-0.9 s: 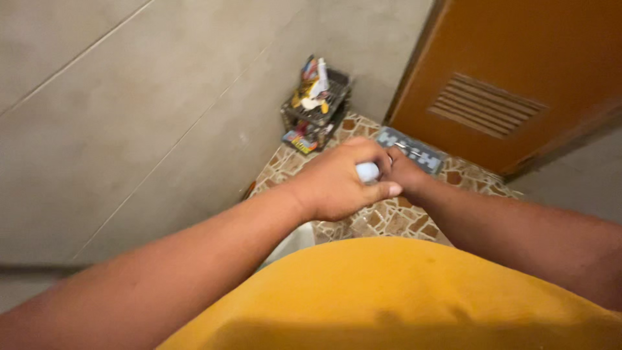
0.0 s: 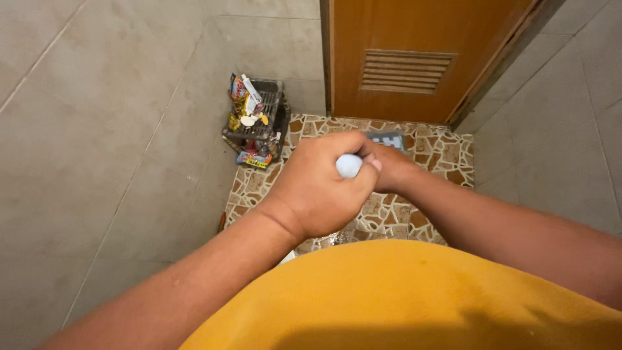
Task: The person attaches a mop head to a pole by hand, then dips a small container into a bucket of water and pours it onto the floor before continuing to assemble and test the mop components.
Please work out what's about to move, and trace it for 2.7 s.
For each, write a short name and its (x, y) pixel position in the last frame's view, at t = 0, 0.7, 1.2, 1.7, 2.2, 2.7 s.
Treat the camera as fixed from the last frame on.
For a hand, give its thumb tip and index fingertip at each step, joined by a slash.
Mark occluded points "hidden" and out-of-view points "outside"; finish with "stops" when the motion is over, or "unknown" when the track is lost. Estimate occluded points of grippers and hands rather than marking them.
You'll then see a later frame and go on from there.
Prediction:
flat mop with gray head and light blue handle tip: (377, 149) (379, 142) (383, 150) (408, 151) (419, 139) (386, 154)
left hand: (374, 166)/(369, 164) (384, 178)/(380, 170) (385, 183)/(387, 174) (406, 165)/(402, 162) (412, 149)/(409, 146) (363, 180)/(359, 181)
right hand: (341, 180)/(331, 158) (354, 172)/(342, 156) (351, 184)/(343, 158) (372, 180)/(363, 152) (378, 166)/(374, 139) (355, 178)/(367, 158)

